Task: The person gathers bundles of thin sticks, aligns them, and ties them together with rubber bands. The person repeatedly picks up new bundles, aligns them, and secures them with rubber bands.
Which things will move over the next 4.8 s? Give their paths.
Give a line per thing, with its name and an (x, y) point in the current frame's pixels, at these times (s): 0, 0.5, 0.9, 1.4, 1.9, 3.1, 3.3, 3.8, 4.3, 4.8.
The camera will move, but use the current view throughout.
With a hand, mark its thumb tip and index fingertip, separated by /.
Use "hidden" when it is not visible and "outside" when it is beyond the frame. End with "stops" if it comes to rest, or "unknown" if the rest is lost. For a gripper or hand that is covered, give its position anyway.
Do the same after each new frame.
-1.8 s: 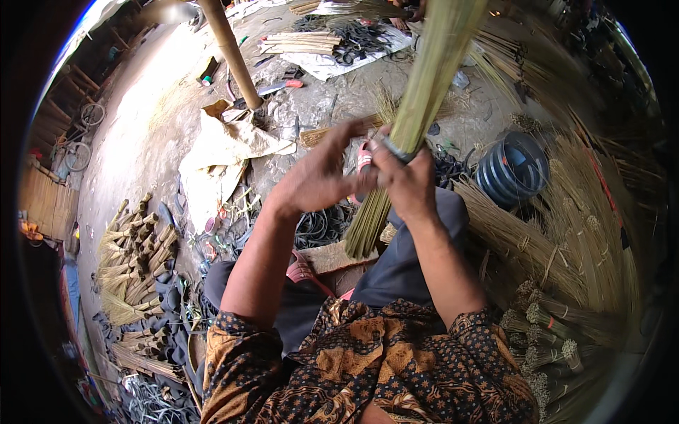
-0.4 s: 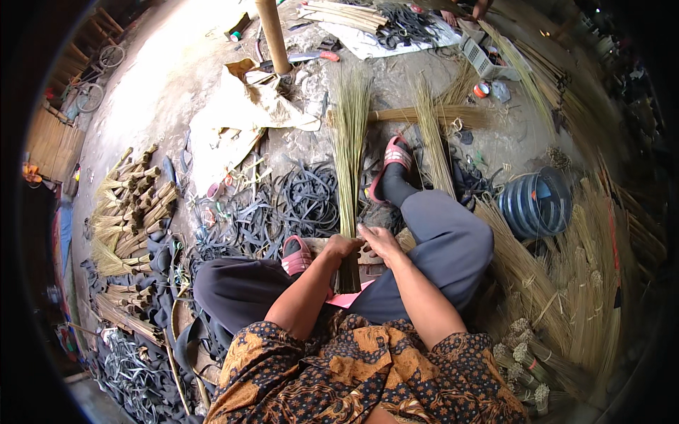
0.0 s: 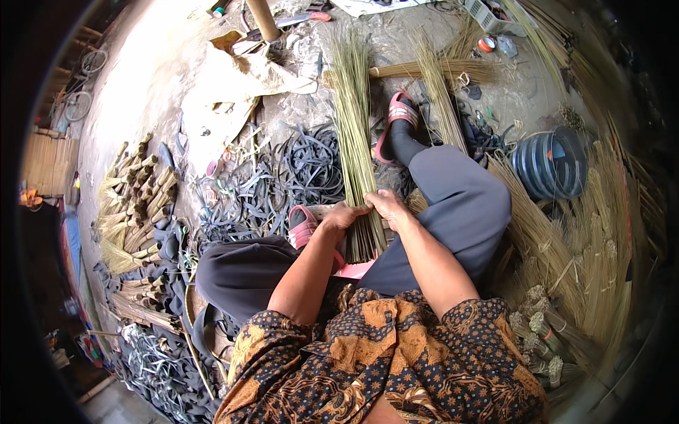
bundle of thin green sticks: (355, 148) (356, 148) (350, 148) (347, 151) (347, 151) (470, 101) (382, 105) (297, 121) (413, 99) (404, 102)
second bundle of thin green sticks: hidden hidden hidden (371, 152) (390, 112) (452, 108) stops
left hand: (372, 206)/(372, 205) (365, 205)/(368, 205) (362, 205)/(365, 207) (360, 203)/(364, 206) (360, 198)/(355, 205) (417, 221)/(414, 205) (380, 178)/(377, 171) (352, 199)/(344, 180) (379, 210)/(369, 209) (388, 218)/(381, 211)
right hand: (364, 193)/(363, 201) (364, 194)/(362, 195) (364, 194)/(364, 197) (368, 196)/(366, 200) (378, 162)/(383, 170) (441, 94)/(433, 85) (340, 135)/(334, 127) (309, 191)/(309, 180) (373, 119)/(368, 108) (366, 128)/(349, 124)

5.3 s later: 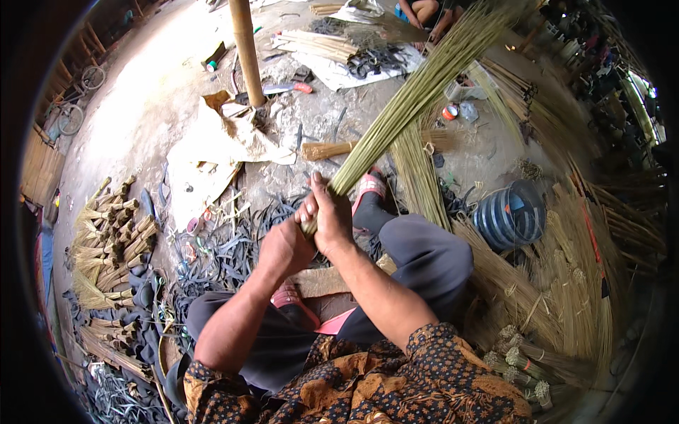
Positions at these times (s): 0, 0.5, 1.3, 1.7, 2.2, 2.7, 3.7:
bundle of thin green sticks: (390, 125) (290, 136) (311, 140) (349, 151) (349, 157) (380, 196) (347, 161)
dark rubber strip: hidden hidden (336, 205) (292, 194) (303, 210) (326, 255) (311, 220)
left hand: (310, 235)/(303, 225) (266, 198)/(253, 193) (268, 209)/(254, 204) (291, 206)/(276, 190) (299, 217)/(287, 209) (338, 289)/(341, 282) (304, 218)/(295, 213)
right hand: (318, 175)/(307, 184) (336, 224)/(339, 231) (335, 204)/(334, 208) (304, 202)/(300, 186) (316, 224)/(314, 216) (326, 239)/(321, 229) (317, 238)/(314, 245)

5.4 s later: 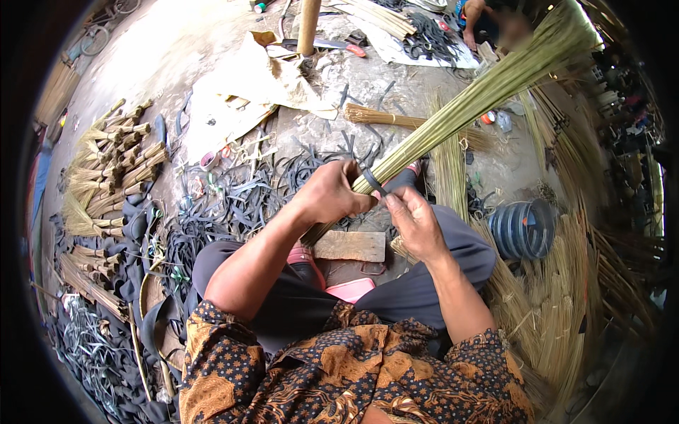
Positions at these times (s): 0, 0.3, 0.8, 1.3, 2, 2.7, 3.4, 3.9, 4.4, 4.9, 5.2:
bundle of thin green sticks: (440, 127) (451, 122) (446, 125) (460, 135) (451, 135) (391, 88) (397, 85) (323, 98) (310, 117) (287, 127) (89, 115)
dark rubber strip: (372, 180) (380, 177) (375, 169) (385, 190) (373, 177) (363, 144) (362, 145) (354, 203) (343, 213) (323, 224) (133, 129)
left hand: (370, 203)/(361, 188) (378, 205)/(374, 187) (376, 188)/(353, 175) (393, 195)/(388, 204) (376, 190)/(360, 175) (370, 151)/(369, 151) (370, 155)/(369, 155) (370, 119)/(369, 132) (359, 176)/(344, 193) (334, 227)/(329, 216) (144, 133)/(131, 145)
right hand: (386, 200)/(378, 204) (389, 187)/(379, 175) (386, 177)/(379, 184) (409, 216)/(406, 217) (380, 168)/(384, 152) (378, 166)/(384, 164) (384, 157)/(389, 141) (337, 252)/(347, 249) (405, 202)/(393, 196) (389, 224)/(385, 225) (396, 231)/(395, 220)

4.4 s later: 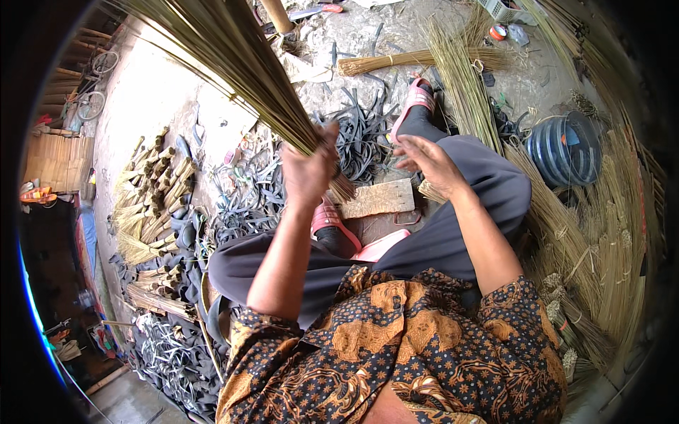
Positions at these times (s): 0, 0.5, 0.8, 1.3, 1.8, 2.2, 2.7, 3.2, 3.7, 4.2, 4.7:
bundle of thin green sticks: (265, 95) (279, 105) (102, 173) hidden hidden hidden hidden hidden hidden hidden hidden
second bundle of thin green sticks: (469, 101) (469, 101) (469, 101) (469, 101) (474, 131) (467, 125) (466, 131) (465, 130) (470, 131) (484, 110) (489, 113)
dark rubber strip: (331, 173) (343, 184) (142, 166) hidden hidden hidden hidden hidden hidden hidden hidden
left hand: (335, 131)/(327, 152) (355, 185)/(347, 175) (150, 165)/(147, 177) (195, 188)/(204, 188) (210, 203)/(215, 207) (212, 193)/(216, 199) (208, 200)/(215, 204) (209, 198)/(216, 203) (211, 195)/(217, 201) (213, 194)/(218, 198) (214, 189)/(220, 192)
right hand: (405, 143)/(398, 139) (409, 169)/(408, 171) (421, 175)/(418, 164) (528, 118)/(520, 111) (486, 159)/(509, 162) (462, 165)/(494, 155) (465, 165)/(485, 159) (466, 160)/(480, 159) (475, 155)/(487, 151) (485, 149)/(497, 145) (483, 153)/(481, 146)

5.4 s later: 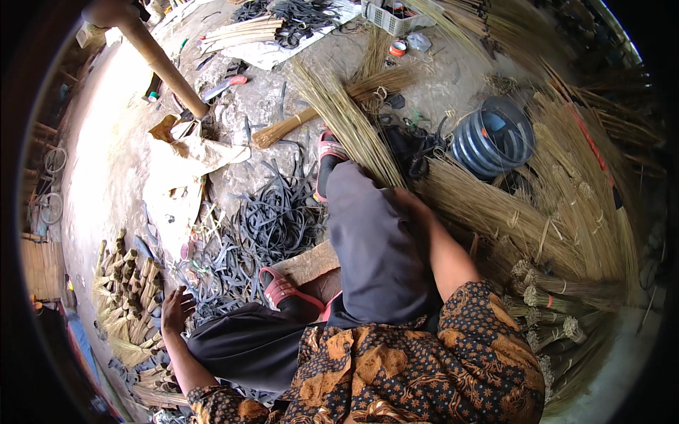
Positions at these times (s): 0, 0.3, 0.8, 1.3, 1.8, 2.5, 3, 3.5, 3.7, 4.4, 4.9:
second bundle of thin green sticks: (373, 154) (410, 125) (219, 173) (171, 282) (178, 283) (180, 249) (278, 168) (272, 153) (265, 157) (246, 198) (245, 197)
left hand: (179, 288)/(184, 287) (178, 283)/(184, 283) (182, 221)/(178, 164) (235, 258)/(242, 274) (272, 252)/(274, 265) (285, 239)/(288, 251) (325, 256)/(311, 238) (315, 248)/(306, 240) (322, 256)/(317, 251) (297, 246)/(297, 245) (292, 245)/(299, 243)
right hand: (376, 191)/(374, 190) (411, 171)/(418, 173) (304, 150)/(302, 149) (259, 274)/(263, 264) (279, 268)/(279, 263) (284, 262)/(278, 247) (264, 212)/(267, 212) (265, 214)/(269, 211) (260, 219)/(262, 218) (279, 240)/(283, 237) (284, 233)/(285, 237)

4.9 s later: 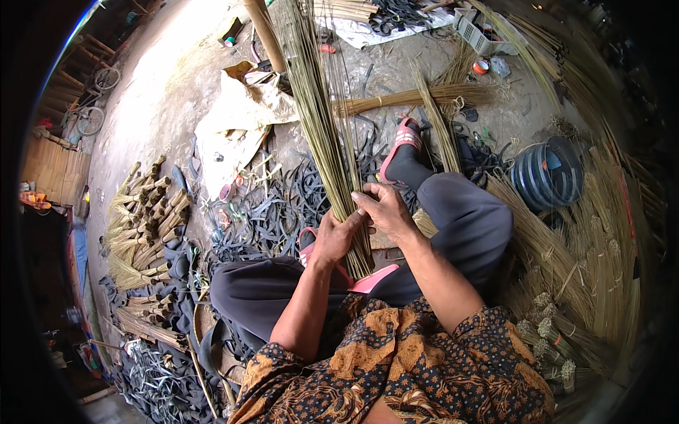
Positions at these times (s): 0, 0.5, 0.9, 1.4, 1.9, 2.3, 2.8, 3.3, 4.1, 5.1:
second bundle of thin green sticks: (327, 148) (327, 146) (305, 147) (306, 145) (300, 142) (325, 142) (419, 122) (354, 137) (372, 128) (322, 94)
small bunch of thin sticks: (351, 159) (363, 157) (449, 123) (432, 126) (412, 128) (449, 148) hidden hidden hidden hidden
left hand: (360, 208)/(364, 208) (363, 209)/(366, 208) (347, 209)/(345, 218) (345, 215)/(343, 227) (342, 219)/(339, 231) (355, 220)/(350, 230) (399, 251)/(395, 233) (366, 210)/(360, 198) (372, 224)/(369, 218) (309, 154)/(298, 143)
right hand: (355, 194)/(353, 199) (364, 192)/(358, 193) (456, 151)/(451, 156) (443, 152)/(446, 154) (431, 152)/(435, 153) (468, 191)/(487, 185) (395, 117)/(378, 122) (318, 170)/(313, 166) (337, 178)/(336, 180) (327, 114)/(323, 95)

